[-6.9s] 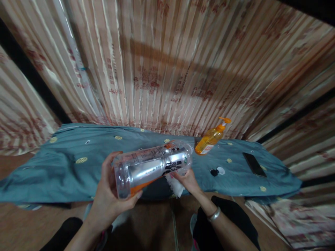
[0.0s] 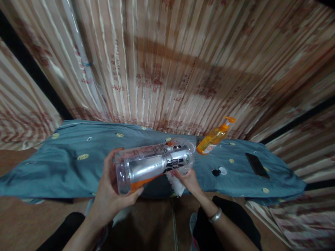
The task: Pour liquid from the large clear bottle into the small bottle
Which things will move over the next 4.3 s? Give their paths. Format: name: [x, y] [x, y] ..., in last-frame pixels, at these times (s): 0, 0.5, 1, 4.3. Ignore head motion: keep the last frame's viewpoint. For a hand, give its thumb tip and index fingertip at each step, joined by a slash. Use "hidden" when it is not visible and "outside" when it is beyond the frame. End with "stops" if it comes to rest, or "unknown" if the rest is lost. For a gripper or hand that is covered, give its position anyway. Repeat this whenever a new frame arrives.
large clear bottle with silver and orange label: [153, 164] [152, 161] [151, 160] [147, 159]
left hand: [143, 181]/[121, 149] [141, 175]/[121, 148] [139, 175]/[120, 147] [133, 174]/[117, 144]

